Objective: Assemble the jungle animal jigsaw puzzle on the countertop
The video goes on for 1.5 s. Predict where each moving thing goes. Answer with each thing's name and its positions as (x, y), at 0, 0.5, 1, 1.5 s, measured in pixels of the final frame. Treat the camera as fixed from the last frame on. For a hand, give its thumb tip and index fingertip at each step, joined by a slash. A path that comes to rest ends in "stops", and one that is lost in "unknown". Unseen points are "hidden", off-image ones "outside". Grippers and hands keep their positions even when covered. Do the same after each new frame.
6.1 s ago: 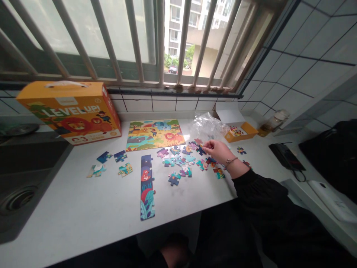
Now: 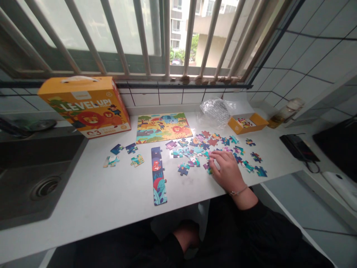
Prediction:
right hand: (211, 160)/(208, 156) (202, 149)/(199, 146) (215, 163)/(212, 160) (211, 174)/(210, 173)

